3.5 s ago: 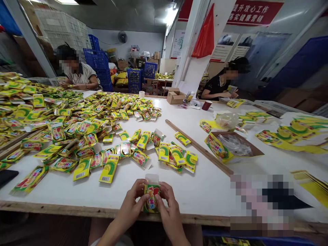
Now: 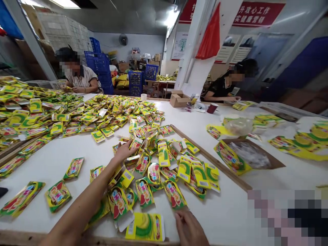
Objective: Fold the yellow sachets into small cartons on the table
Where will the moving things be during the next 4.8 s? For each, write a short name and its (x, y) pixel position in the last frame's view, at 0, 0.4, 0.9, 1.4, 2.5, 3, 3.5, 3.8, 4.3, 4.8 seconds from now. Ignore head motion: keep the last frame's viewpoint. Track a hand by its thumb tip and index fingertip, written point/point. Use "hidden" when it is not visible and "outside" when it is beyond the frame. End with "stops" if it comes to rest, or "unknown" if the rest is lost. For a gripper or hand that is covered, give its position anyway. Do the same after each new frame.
small yellow-green carton: (146, 227) (145, 225) (172, 221) (169, 229) (167, 231) (167, 236) hidden hidden hidden hidden
small yellow-green carton: (175, 194) (175, 194) (175, 194) (175, 194) (175, 194) (175, 194) (178, 198) (186, 199) (186, 219) (176, 229)
left hand: (138, 147)/(133, 140) (134, 148)/(136, 139) (165, 226)/(167, 213) (164, 220)/(167, 212) (166, 218)/(168, 214) (165, 226)/(169, 220) (174, 202)/(195, 199) (182, 216)/(188, 201) (185, 209)/(186, 195) (176, 222)/(179, 219)
right hand: (175, 217)/(173, 216) (156, 233)/(155, 221) (183, 221)/(180, 215) (178, 224)/(176, 209) (172, 218)/(168, 215) (177, 226)/(170, 224) unknown

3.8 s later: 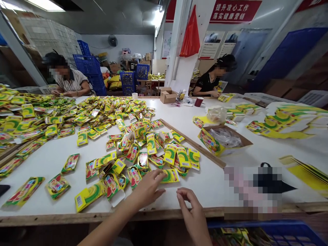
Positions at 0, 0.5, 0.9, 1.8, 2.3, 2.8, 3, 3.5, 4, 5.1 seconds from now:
small yellow-green carton: (169, 176) (168, 190) (160, 197) (159, 196) (158, 197) hidden hidden hidden hidden hidden
small yellow-green carton: hidden hidden hidden hidden hidden hidden (140, 182) (153, 182) (158, 196) (160, 196)
left hand: (164, 187)/(169, 176) (167, 181)/(167, 171) (158, 190)/(161, 189) (158, 187)/(160, 185) (158, 191)/(161, 189) (146, 163)/(142, 153) (145, 169)/(142, 157) (153, 187)/(150, 182) (157, 193)/(158, 184) (158, 186)/(161, 185)
right hand: (179, 194)/(177, 194) (180, 196)/(179, 191) (166, 188)/(163, 184) (163, 184)/(160, 184) (164, 188)/(160, 189) unknown

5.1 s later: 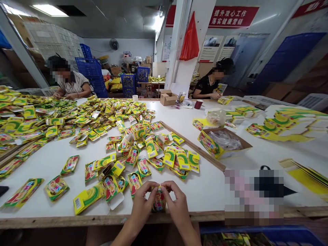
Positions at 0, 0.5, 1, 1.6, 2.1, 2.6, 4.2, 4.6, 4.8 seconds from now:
small yellow-green carton: (158, 198) (204, 220) hidden hidden hidden hidden hidden hidden hidden
small yellow-green carton: (151, 148) (151, 148) (147, 144) (161, 196) (157, 196) (158, 197) hidden hidden hidden
small yellow-green carton: (135, 183) (135, 183) (135, 183) (135, 183) (135, 183) (135, 183) (136, 186) (151, 190) (158, 198)
left hand: (157, 188)/(160, 187) (154, 173)/(153, 165) (150, 151)/(147, 143) (155, 200)/(156, 180) (154, 190)/(156, 181) (157, 188)/(159, 185) (138, 198)/(139, 174) (151, 190)/(151, 183) (155, 196)/(151, 183)
right hand: (163, 187)/(161, 187) (203, 203)/(200, 202) unknown

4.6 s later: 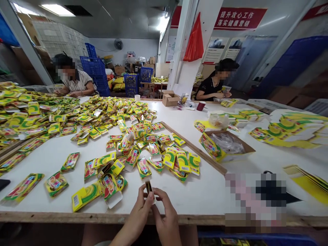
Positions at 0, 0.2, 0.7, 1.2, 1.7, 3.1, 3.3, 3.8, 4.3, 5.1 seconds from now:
small yellow-green carton: (149, 190) (155, 198) (155, 201) (155, 201) (154, 198) hidden hidden hidden hidden hidden
small yellow-green carton: (143, 168) (143, 168) (143, 168) (143, 168) (143, 168) (147, 176) (151, 192) (151, 196) (146, 197) (144, 198)
left hand: (150, 190)/(150, 183) (154, 196)/(150, 183) (152, 193)/(156, 192) (153, 194)/(156, 189) (154, 188)/(155, 188) (149, 198)/(152, 182) (148, 198)/(149, 184) (151, 191)/(148, 179) (143, 190)/(146, 182) (143, 184)/(145, 184)
right hand: (155, 202)/(154, 190) (164, 198)/(165, 188) (162, 191)/(158, 190) (159, 193)/(155, 190) (159, 187)/(157, 188) (197, 210)/(196, 212) (165, 193)/(163, 189) (158, 189)/(158, 180) (153, 185)/(152, 179) (149, 184)/(147, 183)

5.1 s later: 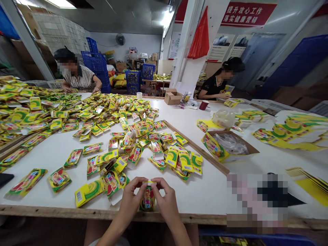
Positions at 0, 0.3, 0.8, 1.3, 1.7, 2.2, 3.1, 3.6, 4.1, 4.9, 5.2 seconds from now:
small yellow-green carton: (148, 197) (147, 198) (156, 199) hidden hidden hidden hidden hidden hidden hidden hidden
small yellow-green carton: hidden hidden hidden (108, 160) (154, 197) (158, 196) (157, 199) (208, 226) hidden hidden hidden
small yellow-green carton: (112, 184) (112, 184) (112, 184) (112, 184) (112, 184) (112, 184) (112, 184) (112, 184) (122, 183) (158, 198) (160, 200)
small yellow carton with barcode: (119, 165) (119, 165) (119, 165) (119, 165) (119, 165) (119, 165) (119, 165) (119, 165) (121, 166) (120, 174) (120, 174)
left hand: (147, 182)/(148, 182) (145, 185)/(148, 185) (136, 189)/(139, 182) (110, 168)/(103, 161) (151, 195)/(152, 188) (154, 186)/(156, 180) (154, 188)/(157, 188) (126, 189)/(137, 179) (123, 189)/(128, 171) (155, 189)/(157, 183) (157, 190)/(160, 188)
right hand: (152, 183)/(151, 182) (151, 182)/(149, 185) (166, 190)/(163, 191) (190, 205)/(189, 204) (161, 192)/(159, 185) (165, 186)/(163, 181) (163, 188)/(160, 188) (206, 217)/(203, 214) (166, 206)/(164, 208) (164, 187)/(160, 186) (165, 190)/(160, 186)

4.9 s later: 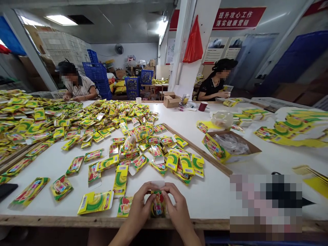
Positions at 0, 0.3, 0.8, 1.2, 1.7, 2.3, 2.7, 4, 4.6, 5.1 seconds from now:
small yellow-green carton: (126, 206) (126, 206) (126, 206) (126, 206) (133, 207) (146, 196) (149, 202) (152, 202) stops
left hand: (155, 193)/(158, 187) (157, 195)/(160, 192) (157, 193)/(160, 193) (153, 202)/(159, 196) (133, 205)/(136, 200) (136, 196)/(130, 185) (150, 197)/(153, 190) (153, 189)/(155, 190) (153, 184)/(156, 187) (154, 185)/(155, 187)
right hand: (164, 191)/(161, 190) (165, 194)/(160, 191) (164, 192)/(161, 192) (173, 202)/(168, 201) (191, 215)/(188, 214) (151, 199)/(151, 196) (158, 197)/(155, 190) (158, 188)/(156, 191) (158, 183)/(156, 187) (158, 184)/(157, 189)

